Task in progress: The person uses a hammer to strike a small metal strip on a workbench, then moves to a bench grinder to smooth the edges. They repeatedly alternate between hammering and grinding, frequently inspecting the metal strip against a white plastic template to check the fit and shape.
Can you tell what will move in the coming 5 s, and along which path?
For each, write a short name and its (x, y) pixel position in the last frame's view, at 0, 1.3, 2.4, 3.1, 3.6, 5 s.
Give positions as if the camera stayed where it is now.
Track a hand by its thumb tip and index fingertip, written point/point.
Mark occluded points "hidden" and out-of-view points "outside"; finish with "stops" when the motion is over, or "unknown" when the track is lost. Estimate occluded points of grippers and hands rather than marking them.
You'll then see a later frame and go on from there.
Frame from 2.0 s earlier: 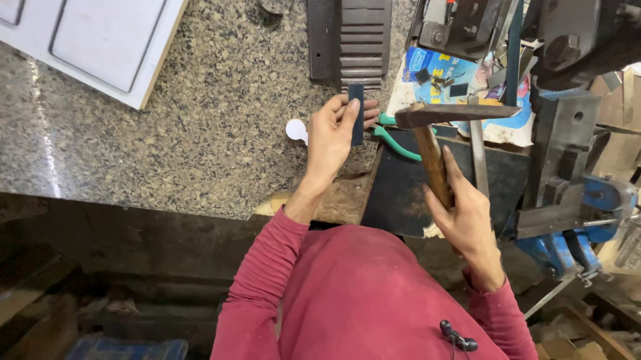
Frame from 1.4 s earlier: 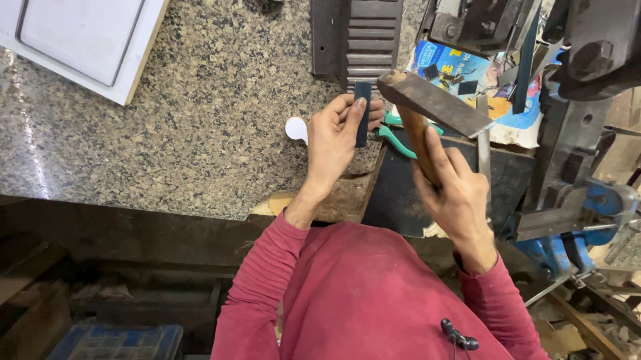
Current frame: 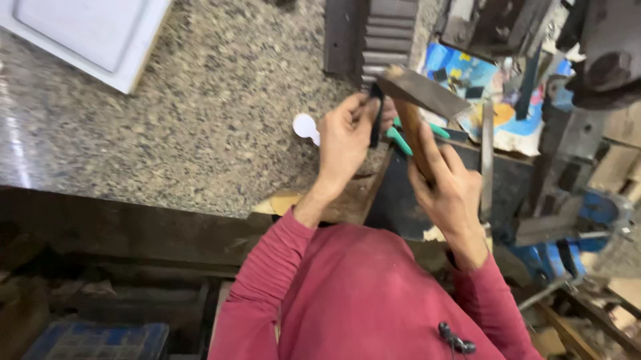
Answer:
small dark metal strip: (377, 115) (377, 133) (442, 276) (424, 299) (424, 273) (400, 270)
wooden-handled hammer: (417, 140) (443, 201) (392, 136) stops
left hand: (377, 101)/(386, 100) (379, 120)/(390, 117) (469, 256)/(446, 269) (441, 283)/(426, 294) (439, 259)/(424, 272) (402, 268)/(401, 263)
right hand: (413, 159)/(424, 123) (442, 216)/(463, 183) (443, 296)/(448, 287) (428, 305)/(430, 296) (407, 286)/(411, 278) (402, 279)/(402, 276)

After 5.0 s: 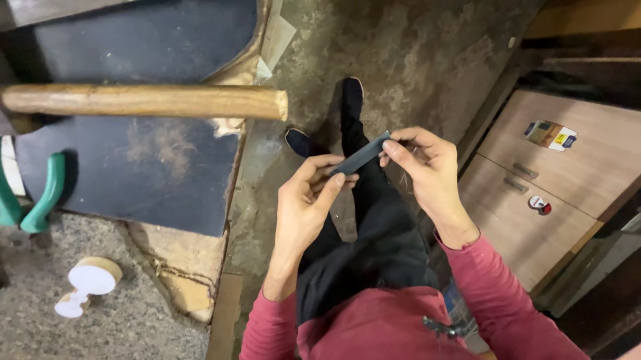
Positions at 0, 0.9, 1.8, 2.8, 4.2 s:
small dark metal strip: (361, 157) outside outside outside outside
white two-lobed plastic template: (87, 286) (87, 286) (148, 308) (173, 273) (173, 273)
long steel lever of the bending machine: outside outside outside (495, 45) (511, 70)
left hand: (340, 174)/(342, 158) outside outside outside outside
right hand: (390, 146)/(388, 139) outside outside (526, 94)/(555, 84) (591, 101)/(613, 85)

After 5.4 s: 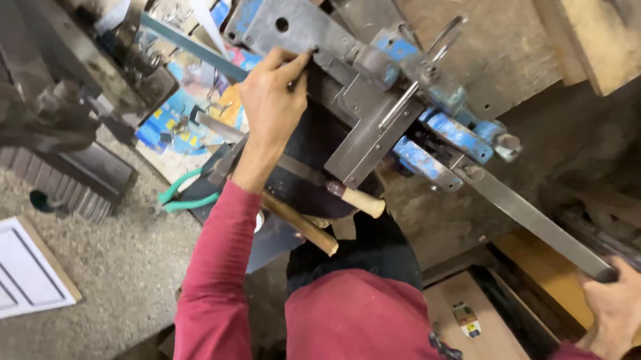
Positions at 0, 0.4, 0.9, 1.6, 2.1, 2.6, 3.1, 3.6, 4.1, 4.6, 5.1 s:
small dark metal strip: (301, 70) (298, 74) (291, 71) (293, 74) (295, 73) (297, 74) (298, 70) (292, 73) (317, 145) (359, 268) (287, 138)
long steel lever of the bending machine: (537, 223) (530, 220) (526, 219) (527, 223) (529, 215) (528, 210) (529, 216) (516, 209) (503, 223) (521, 315) (521, 315)
left hand: (303, 66)/(307, 49) (304, 66)/(308, 51) (302, 64)/(302, 48) (297, 67)/(294, 56) (296, 75)/(294, 65) (291, 76)/(301, 62) (279, 79)/(303, 62) (279, 80)/(297, 65) (279, 126)/(303, 115) (320, 267)/(317, 265) (299, 150)/(291, 121)
right hand: (572, 263)/(588, 263) (570, 273)/(586, 269) (575, 267)/(589, 264) (560, 266)/(580, 264) (554, 254)/(578, 241) (553, 254)/(575, 246) (550, 259)/(568, 252) (542, 258)/(560, 254) (518, 256)/(543, 246) (388, 260)/(391, 261) (508, 247)/(535, 239)

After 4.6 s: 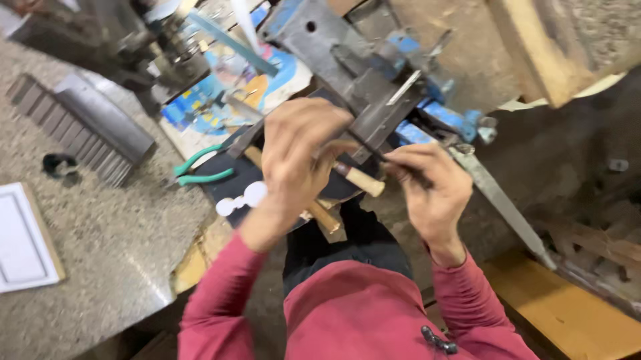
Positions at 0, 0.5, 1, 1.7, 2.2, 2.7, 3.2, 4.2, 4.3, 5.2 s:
small dark metal strip: (369, 148) (312, 91) (311, 65) (315, 65) (315, 70) (306, 69) (306, 70) (311, 62) (314, 59) (322, 59)
long steel lever of the bending machine: (506, 210) (506, 210) (517, 215) (513, 217) (512, 217) (499, 212) (498, 211) (506, 209) (509, 207) (521, 220)
left hand: (340, 141)/(342, 111) (321, 99)/(316, 80) (308, 73)/(316, 47) (311, 75)/(320, 51) (308, 71)/(319, 50) (312, 72)/(321, 51) (310, 70)/(318, 51) (313, 58)/(318, 42) (312, 63)/(316, 50) (301, 58)/(322, 45)
right hand: (390, 163)/(393, 152) (492, 199)/(513, 188) (567, 275)/(584, 271) (551, 269)/(567, 268) (556, 269)/(568, 265) (546, 264)/(563, 259) (544, 263)/(564, 251) (551, 260)/(563, 252) (541, 253)/(555, 245) (556, 264)/(570, 260)

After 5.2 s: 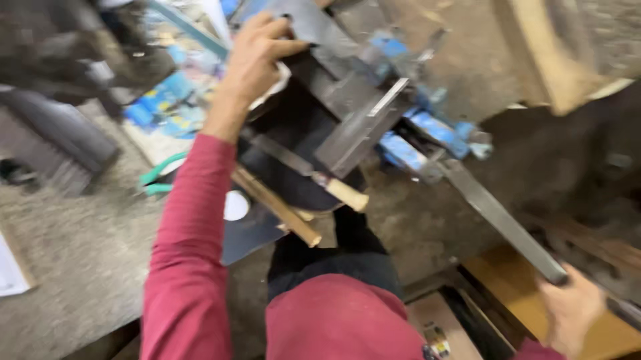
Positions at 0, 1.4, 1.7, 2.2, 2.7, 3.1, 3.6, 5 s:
small dark metal strip: (297, 53) (279, 51) (272, 33) (261, 253) (138, 272) (59, 208) (46, 182) (56, 175)
wooden-handled hammer: (267, 201) (267, 201) (267, 201) (267, 201) (267, 201) (228, 159) (247, 171) (176, 202)
long steel lever of the bending machine: (506, 222) (490, 200) (490, 197) (494, 180) stops
left hand: (272, 52)/(297, 37) (271, 62)/(284, 41) (278, 57)/(270, 31) (252, 281)/(267, 221) (152, 272)/(144, 254) (57, 209)/(59, 204) (47, 178)/(37, 169) (58, 174)/(49, 166)
right hand: (536, 265)/(549, 261) (514, 249)/(529, 244) (513, 251)/(530, 244) (303, 259)/(293, 226) (140, 257)/(132, 252) (217, 186)/(206, 164) (212, 229)/(224, 200) (156, 247)/(120, 225)

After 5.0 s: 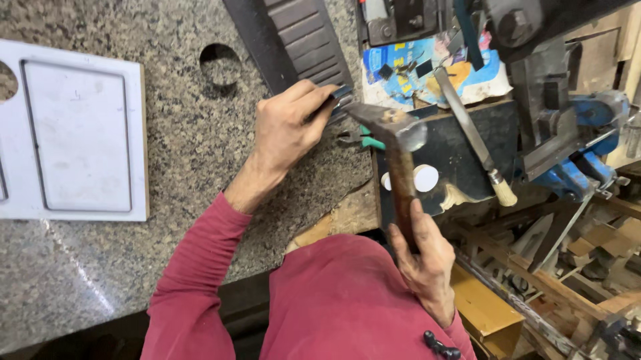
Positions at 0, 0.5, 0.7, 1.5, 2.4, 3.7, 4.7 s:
wooden-handled hammer: (403, 185) (402, 190) (405, 193) (397, 186) (405, 198) (390, 192) (408, 198)
right hand: (392, 226)/(418, 197) (392, 229)/(415, 203) (395, 234)/(418, 207) (390, 228)/(411, 200) (394, 234)/(416, 211) (385, 231)/(404, 204) (392, 231)/(419, 212)

